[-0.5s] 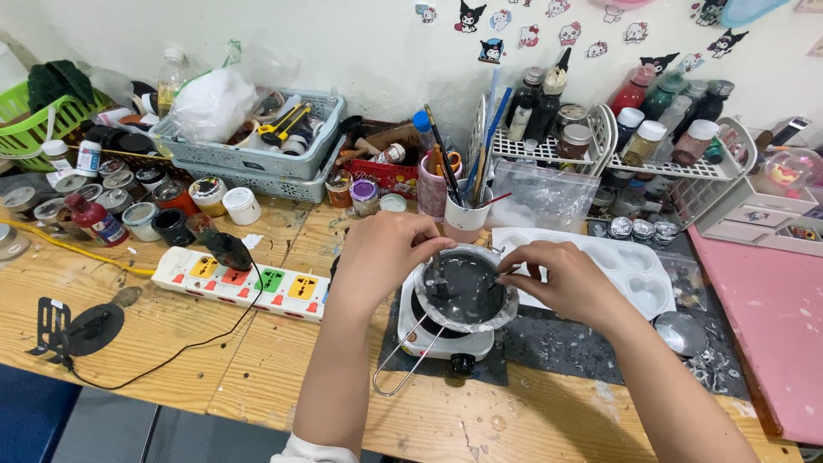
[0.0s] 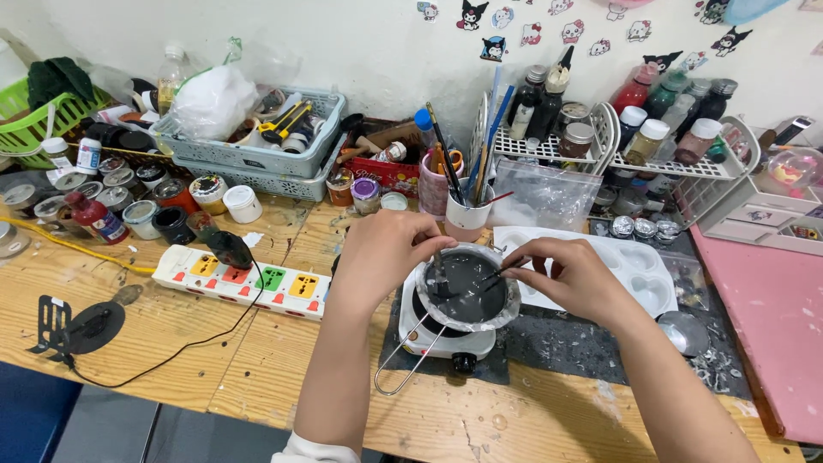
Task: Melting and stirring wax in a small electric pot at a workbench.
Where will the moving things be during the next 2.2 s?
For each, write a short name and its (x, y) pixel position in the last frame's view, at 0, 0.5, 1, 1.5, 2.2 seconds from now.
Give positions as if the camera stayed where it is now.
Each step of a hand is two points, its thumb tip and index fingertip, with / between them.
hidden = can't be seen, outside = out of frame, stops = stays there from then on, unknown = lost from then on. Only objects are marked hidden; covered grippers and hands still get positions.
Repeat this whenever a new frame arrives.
metal tweezers: (504, 271) (508, 278) (503, 282) (518, 278) (600, 335)
right hand: (511, 277)/(506, 265) (513, 280)/(505, 268) (504, 290)/(505, 279) (539, 281)/(536, 273) (638, 370)/(639, 364)

